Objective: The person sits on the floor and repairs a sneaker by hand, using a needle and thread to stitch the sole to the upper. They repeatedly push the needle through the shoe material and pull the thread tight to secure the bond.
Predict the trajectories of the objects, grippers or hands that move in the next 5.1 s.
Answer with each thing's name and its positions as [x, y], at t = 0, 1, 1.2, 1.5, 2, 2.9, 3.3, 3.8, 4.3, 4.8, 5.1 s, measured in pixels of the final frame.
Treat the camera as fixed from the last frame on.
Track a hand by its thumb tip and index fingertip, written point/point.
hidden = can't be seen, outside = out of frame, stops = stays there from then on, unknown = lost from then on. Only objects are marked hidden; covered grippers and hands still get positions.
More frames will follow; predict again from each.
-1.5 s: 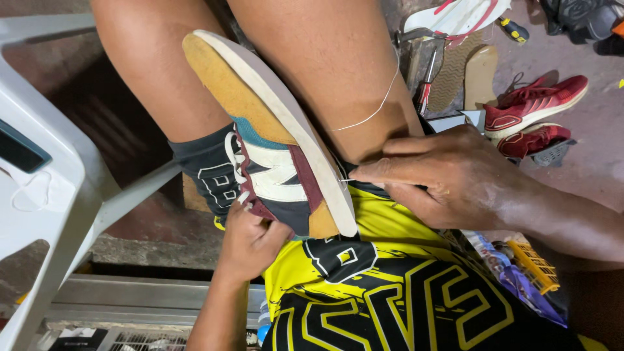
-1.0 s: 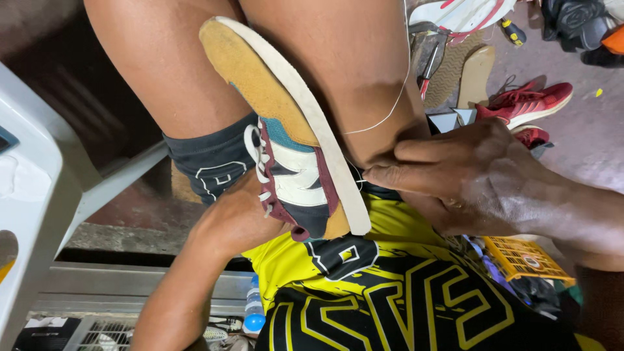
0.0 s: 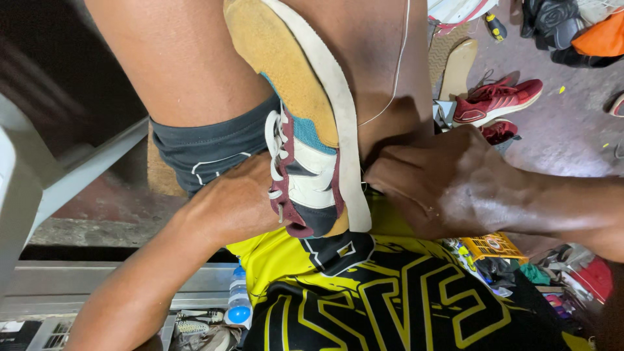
multicolored sneaker: [304, 127] [335, 105] [326, 130] [345, 163] [378, 140] [321, 141] [301, 143] [284, 123] [283, 134] [293, 105] [282, 96]
stitching awl: [366, 182] [425, 156] [410, 174] [432, 190] [428, 190] [420, 192] [411, 181] [399, 168] [389, 156] [417, 148] [415, 161]
white thread: [395, 90] [423, 56] [408, 40] [416, 37] outside outside outside [364, 6] [351, 44] [354, 56] [348, 51]
left hand: [305, 211]/[307, 195] [188, 218]/[160, 211] [304, 209]/[273, 177] [267, 200]/[263, 194] [392, 318]/[403, 298] [284, 214]/[293, 212] [285, 204]/[296, 198] [286, 199]/[297, 180] [285, 204]/[295, 183] [321, 225]/[297, 218] [380, 177]/[381, 157]
right hand: [389, 183]/[382, 180] [395, 167]/[392, 163] [392, 183]/[386, 175] [411, 200]/[399, 191] [428, 150]/[414, 154] [389, 202]/[379, 192] [372, 207]/[369, 198] [382, 196]/[371, 176] [375, 180]/[426, 152] [392, 159]/[435, 147] [383, 179]/[423, 158]

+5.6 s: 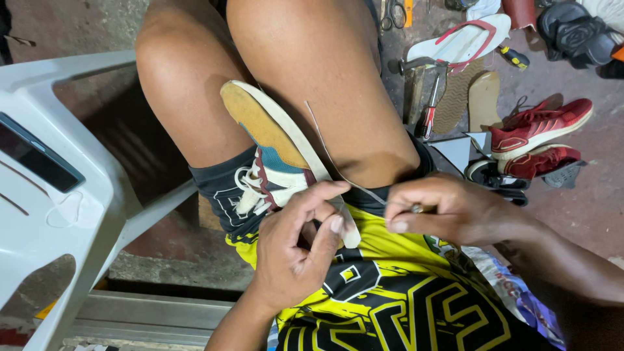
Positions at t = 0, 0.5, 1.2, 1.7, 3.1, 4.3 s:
multicolored sneaker: [285, 164] [282, 159] [285, 156] [295, 169] [298, 170] [297, 160]
stitching awl: [405, 207] [366, 197] [367, 203] [368, 207] [378, 197] [362, 179]
white thread: [333, 164] [321, 156] [373, 165] [380, 188] [399, 152] [329, 99]
left hand: [337, 219]/[340, 184] [361, 227]/[342, 148] [365, 225]/[349, 149] [294, 228]/[289, 232] [309, 222]/[313, 210] [346, 229]/[327, 220]
right hand: [395, 229]/[395, 227] [351, 202]/[352, 193] [378, 206]/[368, 182] [339, 237]/[349, 180] [375, 210]/[380, 196] [343, 185]/[357, 193]

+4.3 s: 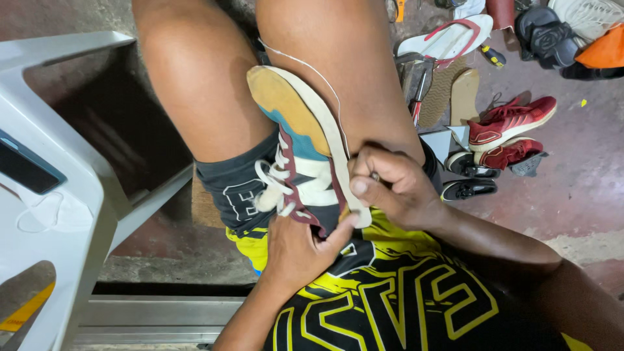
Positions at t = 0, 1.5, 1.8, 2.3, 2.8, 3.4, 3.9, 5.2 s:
multicolored sneaker: [307, 156] [296, 164] [299, 169] [308, 169] [306, 160] [353, 149] [360, 140] [311, 164]
stitching awl: [374, 176] [358, 190] [362, 190] hidden hidden hidden hidden hidden
white thread: [333, 95] [387, 114] [387, 114] [387, 114] [387, 114] [292, 222] [246, 191] [380, 105]
left hand: [354, 226]/[335, 216] [289, 243]/[300, 215] [305, 231]/[309, 210] [309, 228]/[317, 193] [309, 218]/[318, 192] [189, 248]/[213, 250] [287, 272]/[279, 253] [311, 212]/[316, 204]
right hand: [356, 183]/[369, 190] [388, 199]/[358, 181] [403, 197]/[368, 183] [374, 192]/[354, 187] [355, 180]/[359, 186] [406, 172]/[401, 162] [412, 162]/[417, 157] [366, 192]/[367, 184]

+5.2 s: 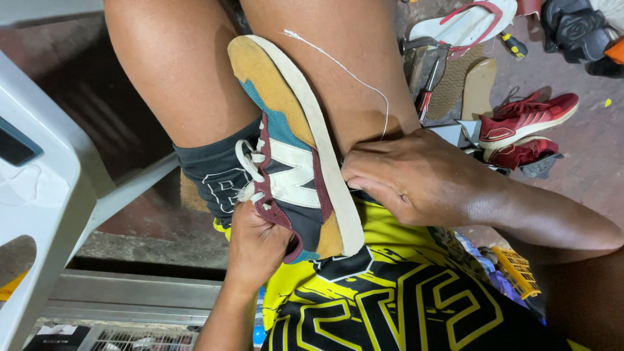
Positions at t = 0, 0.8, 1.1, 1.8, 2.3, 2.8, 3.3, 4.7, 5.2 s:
multicolored sneaker: [294, 156] [298, 154] [300, 159] [281, 139] [297, 133] [287, 133] [292, 132] [293, 151] [276, 158]
stitching awl: hidden [355, 179] [381, 167] [397, 169] [417, 174] [413, 181] hidden [375, 177] [397, 181]
white thread: [375, 91] [375, 85] [377, 92] [357, 105] [362, 113] [356, 197] [357, 145] [362, 159] [362, 153]
left hand: [294, 208]/[300, 199] [293, 212]/[300, 186] [294, 219]/[296, 186] [370, 218]/[350, 189] [352, 187]/[344, 174] [379, 215]/[373, 140] [394, 220]/[361, 119] [207, 217]/[198, 252] [282, 217]/[289, 187]
right hand: [352, 189]/[354, 180] [354, 192]/[370, 172] [368, 195]/[415, 166] [383, 180]/[423, 166] [380, 209]/[367, 160] [387, 198]/[383, 186] [506, 66]/[507, 65] [337, 220]/[336, 144] [373, 235]/[371, 134]

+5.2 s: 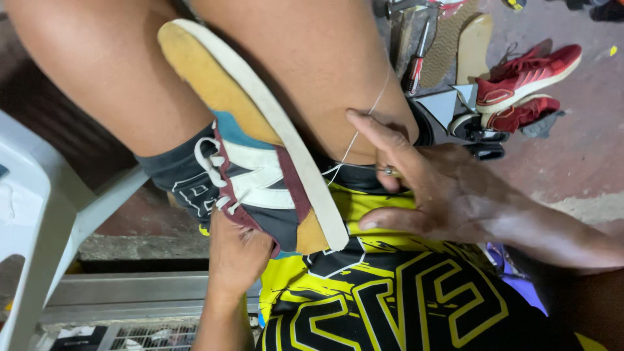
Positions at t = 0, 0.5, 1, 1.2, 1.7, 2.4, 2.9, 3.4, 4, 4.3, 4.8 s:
multicolored sneaker: [261, 151] [267, 146] [271, 158] [275, 155] [277, 146] [262, 144] [266, 145] [271, 148] [278, 150] [280, 140] [295, 149]
stitching awl: [390, 172] [400, 166] [327, 208] [327, 210] [322, 204] [313, 194] [318, 184] [336, 170] [328, 158] [346, 157] [379, 155]
white thread: [353, 141] [379, 120] [322, 89] [330, 86] [363, 50] [358, 58] [358, 58] [358, 58] [358, 58] [358, 58] [229, 227]
left hand: [270, 214]/[275, 182] [271, 210]/[263, 186] [300, 213]/[299, 185] [305, 224]/[301, 193] [310, 214]/[313, 197] [257, 217]/[249, 172] [267, 217]/[253, 172] [276, 216]/[278, 183] [288, 203]/[283, 179] [288, 199]/[285, 177] [186, 242]/[207, 247]
right hand: [365, 230]/[362, 121] [371, 175]/[385, 175] [306, 210]/[325, 203] [303, 207]/[327, 202] [403, 122]/[391, 149] [346, 198]/[315, 183] [364, 194]/[323, 175] [385, 178]/[346, 164] [360, 176]/[335, 167] [342, 167]/[334, 160] [349, 162]/[349, 163]

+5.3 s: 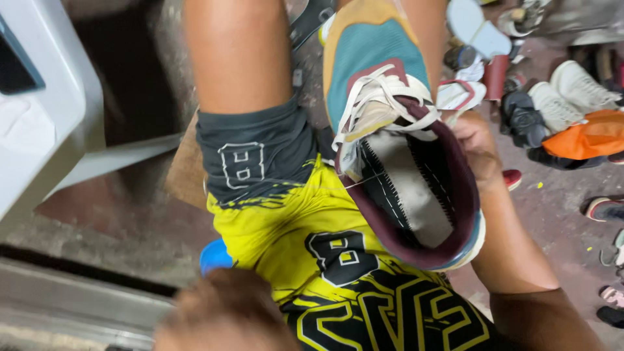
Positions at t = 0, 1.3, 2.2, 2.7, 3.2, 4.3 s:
multicolored sneaker: [395, 137] [380, 150] [331, 143] [317, 158] [323, 155] [339, 123]
stitching awl: hidden [431, 162] [417, 163] hidden hidden [423, 169]
white thread: [356, 183] [353, 185] [395, 82] [376, 96] [372, 79] [361, 100]
left hand: [282, 253]/[273, 244] [343, 150]/[343, 124] [267, 179]/[285, 186] [320, 189]/[325, 165] [304, 199]/[319, 173] [338, 203]/[329, 183]
right hand: [436, 165]/[421, 153] [411, 165]/[405, 169] [390, 165]/[383, 161] [383, 183]/[373, 167] [395, 176]/[383, 159] [397, 179]/[431, 171]

